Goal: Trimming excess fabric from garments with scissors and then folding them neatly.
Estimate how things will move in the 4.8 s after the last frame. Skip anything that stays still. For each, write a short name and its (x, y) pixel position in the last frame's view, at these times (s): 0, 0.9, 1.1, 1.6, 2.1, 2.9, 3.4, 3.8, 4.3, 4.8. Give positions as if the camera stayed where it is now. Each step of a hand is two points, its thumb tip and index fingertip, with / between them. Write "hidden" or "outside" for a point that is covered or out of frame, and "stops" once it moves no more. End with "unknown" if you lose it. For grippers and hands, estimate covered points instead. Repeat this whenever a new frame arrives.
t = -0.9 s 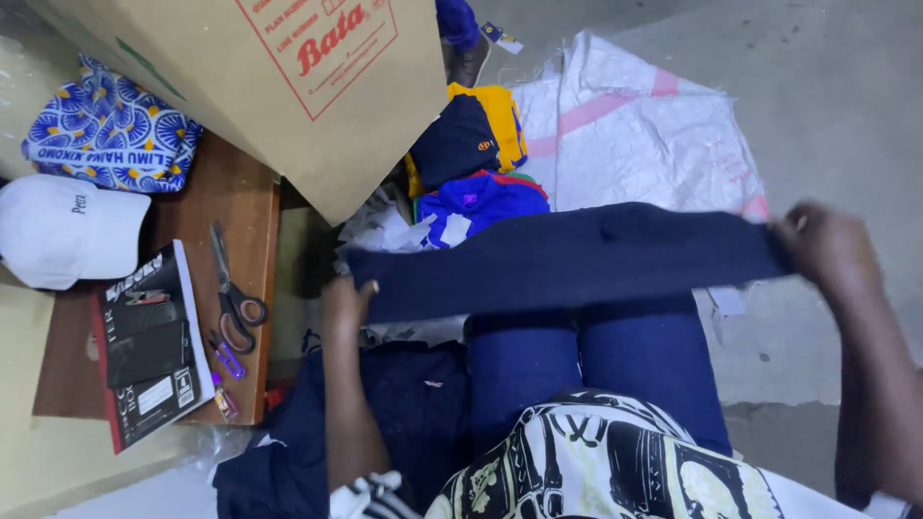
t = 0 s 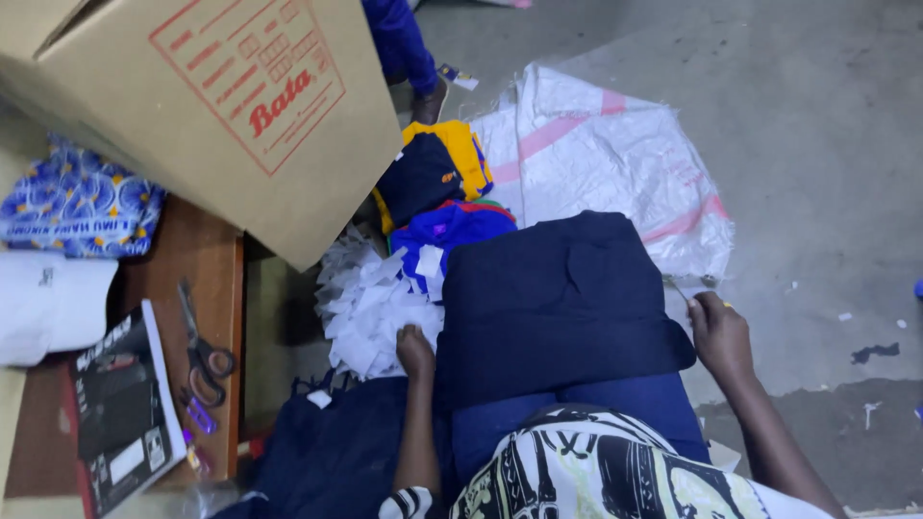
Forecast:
navy blue garment: (560, 307) (564, 292) (569, 306) (580, 324) (582, 309) (570, 320) (571, 333) (588, 322) (585, 325) (575, 314)
left hand: (418, 322)/(418, 328) (598, 358)/(617, 357) (528, 298)/(538, 280) (477, 261)/(480, 271) (458, 275)/(453, 267) (433, 356)/(433, 356) (619, 326)/(611, 308) (612, 289)/(602, 283) (575, 284)/(565, 278) (469, 413)/(467, 411)
right hand: (691, 305)/(688, 303) (684, 290)/(686, 296) (654, 261)/(672, 256) (620, 205)/(620, 221) (667, 184)/(665, 177) (694, 333)/(686, 311) (688, 327)/(678, 308) (681, 267)/(677, 264) (670, 245)/(679, 242) (573, 268)/(577, 241)

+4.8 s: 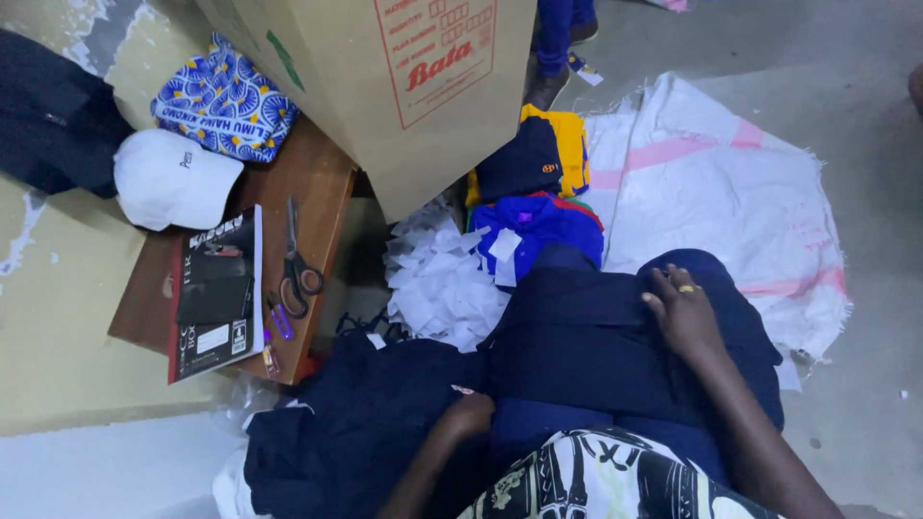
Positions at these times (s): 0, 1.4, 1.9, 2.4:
left hand: (489, 406)/(486, 403) (575, 299)/(577, 265) (520, 319)/(516, 309) (519, 297)/(517, 280)
right hand: (643, 297)/(654, 272) (579, 311)/(581, 295) (605, 327)/(635, 290) (550, 351)/(554, 311)

